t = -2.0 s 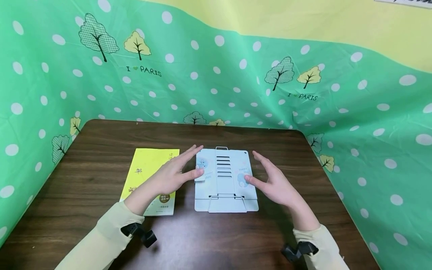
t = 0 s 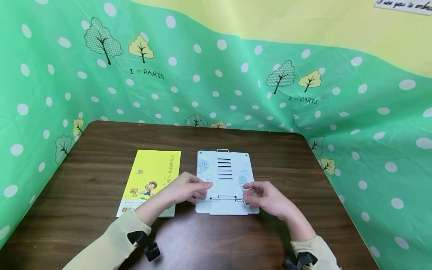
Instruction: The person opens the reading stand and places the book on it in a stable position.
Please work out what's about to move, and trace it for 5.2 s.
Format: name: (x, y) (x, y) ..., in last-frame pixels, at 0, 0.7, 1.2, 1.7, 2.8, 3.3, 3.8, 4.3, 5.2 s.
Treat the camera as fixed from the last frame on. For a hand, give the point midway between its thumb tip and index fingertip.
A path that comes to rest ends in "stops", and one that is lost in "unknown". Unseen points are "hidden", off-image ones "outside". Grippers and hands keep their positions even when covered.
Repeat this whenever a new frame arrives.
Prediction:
left hand: (216, 188) (219, 201) (217, 203) (219, 204) (219, 206) stops
right hand: (250, 195) (251, 200) (250, 202) (250, 203) (249, 204) (251, 204) (250, 206) (251, 206) (252, 211)

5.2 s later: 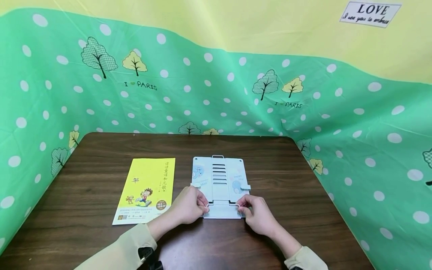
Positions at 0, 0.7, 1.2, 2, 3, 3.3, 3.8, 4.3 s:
left hand: (213, 210) (213, 213) (214, 216) (215, 217) (209, 197) (200, 180) (194, 172) (195, 171)
right hand: (245, 210) (246, 212) (247, 212) (247, 213) (251, 194) (254, 182) (253, 174) (251, 172)

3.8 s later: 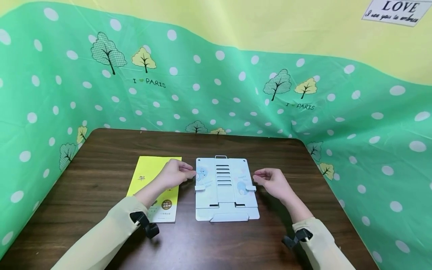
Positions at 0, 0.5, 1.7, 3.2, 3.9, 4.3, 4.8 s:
left hand: (200, 173) (202, 172) (204, 172) (205, 168) (204, 166) stops

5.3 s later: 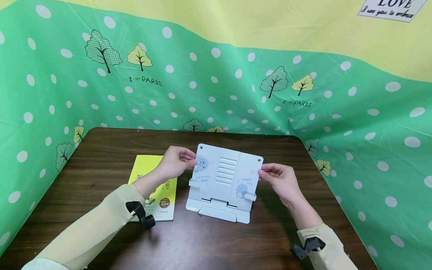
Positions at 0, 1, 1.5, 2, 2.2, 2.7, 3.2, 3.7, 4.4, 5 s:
left hand: (203, 161) (204, 158) (204, 158) (204, 158) (205, 158) (210, 148) (238, 153) (241, 156) stops

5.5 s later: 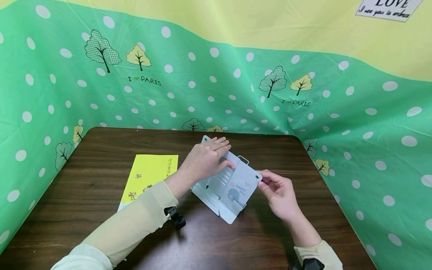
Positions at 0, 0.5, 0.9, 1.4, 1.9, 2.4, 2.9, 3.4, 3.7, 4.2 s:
light blue folding metal reading stand: (223, 181) (223, 180) (220, 180) (219, 180) (218, 180) (217, 179) (217, 179) (216, 179) stops
left hand: (239, 156) (238, 157) (236, 157) (235, 157) (234, 157) (234, 158) (233, 157) (231, 156) stops
right hand: (262, 181) (258, 184) (254, 186) (250, 187) (247, 188) (244, 189) (239, 190) (235, 190) (232, 189) (229, 188)

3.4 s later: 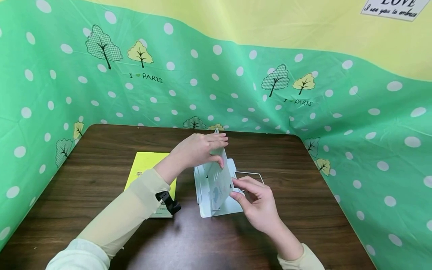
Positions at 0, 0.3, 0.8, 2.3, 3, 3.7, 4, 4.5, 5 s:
left hand: (233, 155) (232, 154) (232, 154) (228, 168) (225, 171) (220, 166) (219, 165) (218, 162) (214, 158)
right hand: (237, 190) (234, 189) (231, 187) (224, 184) (227, 187) (242, 185) (245, 187) (248, 189) (249, 191)

